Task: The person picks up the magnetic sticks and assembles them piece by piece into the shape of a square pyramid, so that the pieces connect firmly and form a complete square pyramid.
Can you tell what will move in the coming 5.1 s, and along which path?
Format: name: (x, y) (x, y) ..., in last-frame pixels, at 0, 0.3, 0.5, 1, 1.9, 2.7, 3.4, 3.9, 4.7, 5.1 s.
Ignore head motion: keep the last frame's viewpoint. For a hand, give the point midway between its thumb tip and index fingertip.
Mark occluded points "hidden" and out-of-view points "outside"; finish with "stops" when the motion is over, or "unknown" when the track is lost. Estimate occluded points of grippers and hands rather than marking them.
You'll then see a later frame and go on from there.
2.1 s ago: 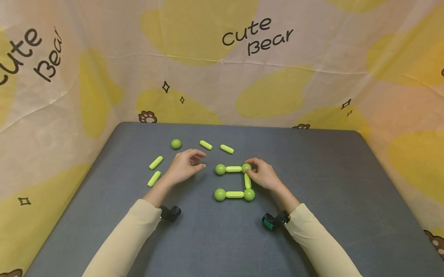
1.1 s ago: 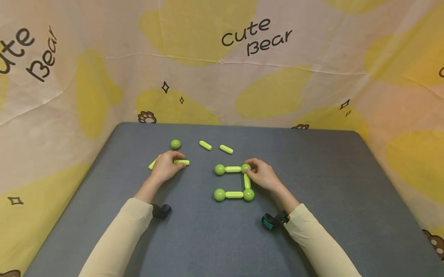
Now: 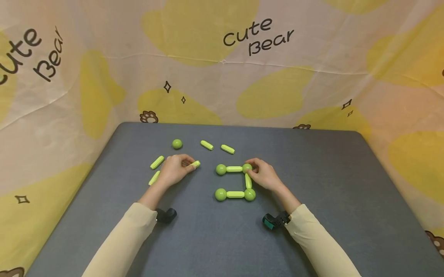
lime green magnetic stick: (194, 165) (200, 168) (205, 172) (212, 179) (217, 180) (221, 180) stops
left hand: (192, 165) (199, 169) (203, 172) (211, 176) (215, 176) (218, 178) (216, 177) (185, 167) (151, 174) (154, 176)

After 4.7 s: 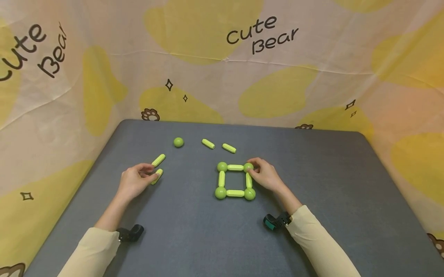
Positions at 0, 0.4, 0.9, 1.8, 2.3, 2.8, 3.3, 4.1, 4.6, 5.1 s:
lime green magnetic stick: (157, 176) (157, 175) (157, 174) (188, 167) (207, 174) (219, 181) (221, 183) (220, 184) (221, 183) (229, 189)
left hand: (152, 171) (155, 174) (155, 174) (186, 167) (206, 174) (218, 182) (220, 185) (215, 165) (222, 165) (219, 171)
right hand: (245, 167) (245, 167) (245, 166) (245, 166) (245, 166) (245, 166) (245, 166) (250, 183) (248, 191) (253, 184)

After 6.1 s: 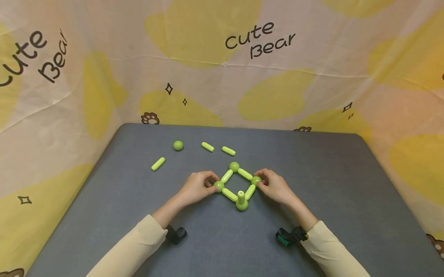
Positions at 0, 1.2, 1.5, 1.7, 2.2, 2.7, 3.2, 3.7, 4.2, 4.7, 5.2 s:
lime green magnetic stick: (230, 195) (229, 194) (229, 194) (229, 194) (229, 194) (229, 194) (229, 194) (229, 194) (229, 194) (231, 196) (238, 198)
lime green magnetic stick: (241, 198) (241, 197) (241, 197) (241, 197) (241, 197) (241, 197) (241, 197) (241, 197) (241, 197) (243, 197) (252, 194)
lime green magnetic stick: (158, 164) (158, 164) (160, 162) (160, 162) (167, 161) (181, 163) (204, 167) (219, 175) (219, 178) (220, 180) (223, 188)
left hand: (216, 185) (159, 157) (158, 159) (158, 160) (165, 160) (180, 161) (203, 167) (217, 175) (218, 178) (218, 184) (221, 195)
right hand: (254, 179) (254, 180) (254, 180) (254, 180) (254, 180) (253, 180) (254, 180) (254, 180) (254, 180) (254, 178) (251, 171)

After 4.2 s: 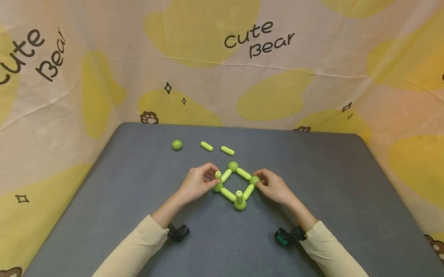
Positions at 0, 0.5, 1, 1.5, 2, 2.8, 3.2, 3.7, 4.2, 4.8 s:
lime green magnetic stick: (228, 194) (230, 195) (236, 198) (240, 199) (240, 199) (244, 196) (248, 198) stops
lime green magnetic stick: (239, 197) (242, 197) (251, 194) (254, 193) (254, 193) (255, 185) stops
lime green magnetic stick: (218, 178) (218, 180) (221, 188) (224, 192) (224, 192) (231, 198) (237, 203) stops
left hand: (217, 178) (216, 183) (220, 195) (218, 188) (219, 172) (215, 181) (215, 187) (211, 172) (205, 148) (206, 144)
right hand: (253, 179) (252, 178) (249, 171) (254, 177) (255, 196) (254, 186) stops

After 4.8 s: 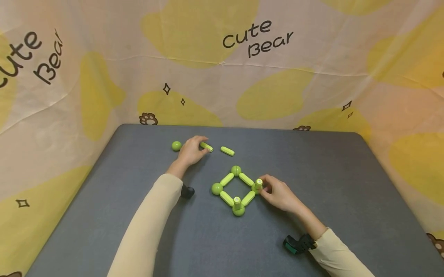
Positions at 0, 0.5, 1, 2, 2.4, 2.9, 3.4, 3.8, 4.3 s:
lime green magnetic stick: (248, 198) (248, 198) (248, 198) (248, 198) (248, 198) (248, 198) (248, 198) (249, 195) (250, 188)
lime green magnetic stick: (258, 185) (258, 185) (258, 185) (258, 185) (258, 185) (258, 185) (258, 185) (257, 180) (253, 173)
lime green magnetic stick: (237, 203) (237, 203) (237, 203) (237, 203) (237, 203) (237, 203) (237, 203) (240, 203) (248, 199)
lime green magnetic stick: (206, 147) (206, 148) (207, 151) (218, 158) (219, 171) (218, 180) (218, 181) (217, 184) (219, 191)
left hand: (206, 144) (206, 148) (207, 151) (216, 160) (217, 173) (217, 181) (215, 184) (215, 191) (217, 198)

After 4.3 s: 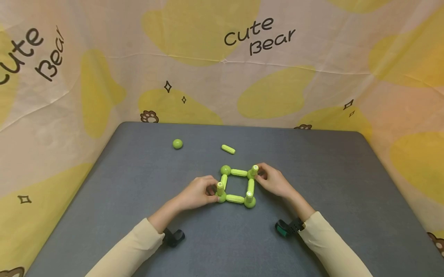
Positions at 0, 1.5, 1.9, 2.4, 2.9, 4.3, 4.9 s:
lime green magnetic stick: (254, 171) (249, 166) (243, 164) stops
lime green magnetic stick: (249, 197) (257, 192) (262, 185) stops
lime green magnetic stick: (220, 189) (228, 197) (239, 202) stops
left hand: (218, 196) (221, 177) (219, 185) (218, 187) (222, 157) (227, 148) (224, 149)
right hand: (252, 173) (254, 195) (258, 188) stops

